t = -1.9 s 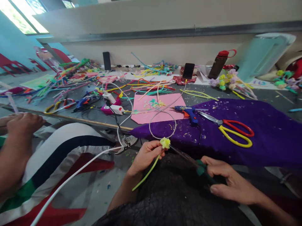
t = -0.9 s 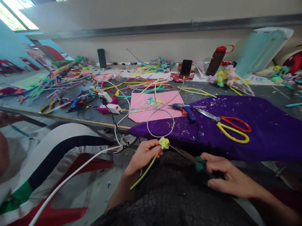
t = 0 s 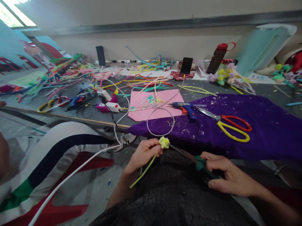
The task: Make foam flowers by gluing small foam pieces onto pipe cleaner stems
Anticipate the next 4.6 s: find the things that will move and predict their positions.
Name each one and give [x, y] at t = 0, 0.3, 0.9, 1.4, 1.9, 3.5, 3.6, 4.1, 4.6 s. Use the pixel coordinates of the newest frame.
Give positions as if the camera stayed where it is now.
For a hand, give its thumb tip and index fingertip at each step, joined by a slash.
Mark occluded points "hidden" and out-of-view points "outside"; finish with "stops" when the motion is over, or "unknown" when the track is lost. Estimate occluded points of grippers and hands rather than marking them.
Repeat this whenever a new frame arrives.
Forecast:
yellow flower with light green pipe cleaner stem: [164, 144] [161, 142] [163, 144] [163, 145] [163, 145] [142, 131] [145, 132] [155, 136] [158, 135]
long-nose pliers with dark green handles: [200, 163] [202, 162] [200, 164] [200, 164] [200, 163] [195, 160] [195, 159] [192, 156] [192, 157]
left hand: [162, 148]/[164, 150] [161, 146]/[162, 148] [161, 148]/[162, 153] [161, 149]/[162, 154] [160, 148]/[163, 152] [143, 136]/[148, 137] [146, 137]/[149, 137] [155, 141]/[158, 145] [156, 138]/[160, 145]
right hand: [210, 184]/[220, 181] [215, 188]/[219, 182] [211, 190]/[220, 184] [210, 187]/[220, 182] [212, 185]/[222, 181] [210, 185]/[200, 166] [208, 184]/[200, 167] [201, 180]/[204, 175] [201, 181]/[206, 176]

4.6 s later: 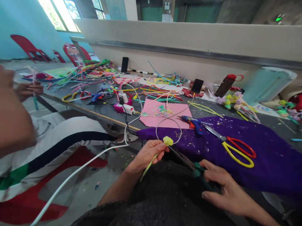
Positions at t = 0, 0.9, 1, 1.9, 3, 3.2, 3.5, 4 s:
yellow flower with light green pipe cleaner stem: [168, 142] [167, 145] [167, 146] [168, 150] [168, 150] [168, 144] [161, 135] [176, 125]
long-nose pliers with dark green handles: [198, 169] [201, 171] [201, 171] [203, 174] [204, 174] [205, 174] [212, 173] [212, 167]
left hand: [166, 144]/[168, 152] [166, 148]/[168, 155] [167, 148]/[169, 155] [167, 153]/[167, 160] [167, 153]/[168, 160] [166, 147]/[168, 153] [161, 140]/[165, 144] [177, 131]/[179, 133]
right hand: [205, 195]/[211, 191] [209, 197]/[216, 194] [210, 197]/[217, 194] [212, 197]/[220, 197] [217, 179]/[214, 195] [223, 186]/[215, 198] [231, 190]/[224, 200] [223, 186]/[221, 192]

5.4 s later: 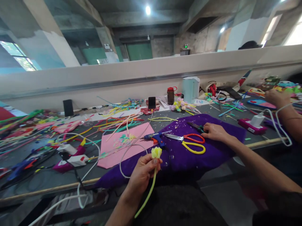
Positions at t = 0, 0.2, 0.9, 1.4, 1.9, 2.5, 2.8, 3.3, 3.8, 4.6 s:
yellow flower with light green pipe cleaner stem: [156, 154] [155, 152] [170, 154] [169, 154] [160, 139] [158, 143] [158, 144] [156, 146] [151, 148] [156, 149]
left hand: [159, 160]/[160, 163] [158, 157]/[161, 159] [168, 160]/[170, 163] [167, 159]/[169, 161] [160, 148]/[161, 145] [162, 149]/[163, 146] [162, 149]/[163, 148] [159, 151]/[161, 150] [155, 153]/[156, 152] [160, 154]/[159, 153]
right hand: [202, 134]/[206, 134] [201, 132]/[203, 131] [172, 167]/[166, 148] [170, 165]/[166, 147] [159, 152]/[162, 153] [162, 154]/[165, 156] [162, 155]/[165, 157] [161, 159]/[165, 161] [164, 165]/[168, 169] [175, 170]/[171, 166]

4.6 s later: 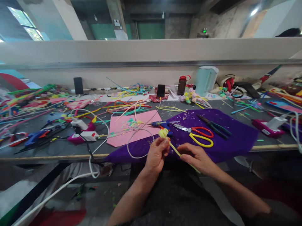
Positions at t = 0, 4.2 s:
yellow flower with light green pipe cleaner stem: [164, 135] [178, 100]
left hand: [168, 140]/[167, 140] [169, 163]/[173, 167]

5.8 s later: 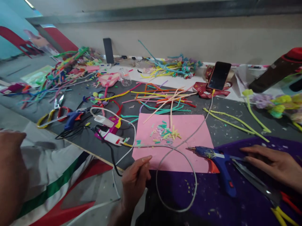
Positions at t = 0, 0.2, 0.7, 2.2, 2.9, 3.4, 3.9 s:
left hand: [146, 165]/[149, 157] [149, 162]/[149, 152] [154, 159]/[155, 152] [157, 142]/[157, 142] [175, 129]/[172, 131] [187, 140]/[189, 139] [186, 140]/[187, 141]
right hand: [248, 159]/[241, 150] [248, 158]/[240, 151] [259, 169]/[251, 161] [251, 170]/[243, 162] [252, 169]/[243, 162] stops

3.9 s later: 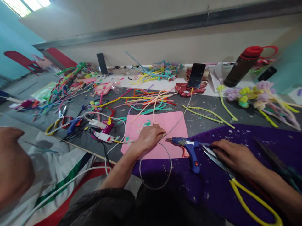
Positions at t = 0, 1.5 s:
left hand: [163, 135]/[165, 135] [163, 122]/[166, 118]
right hand: [216, 152]/[211, 147] [240, 166]/[236, 167]

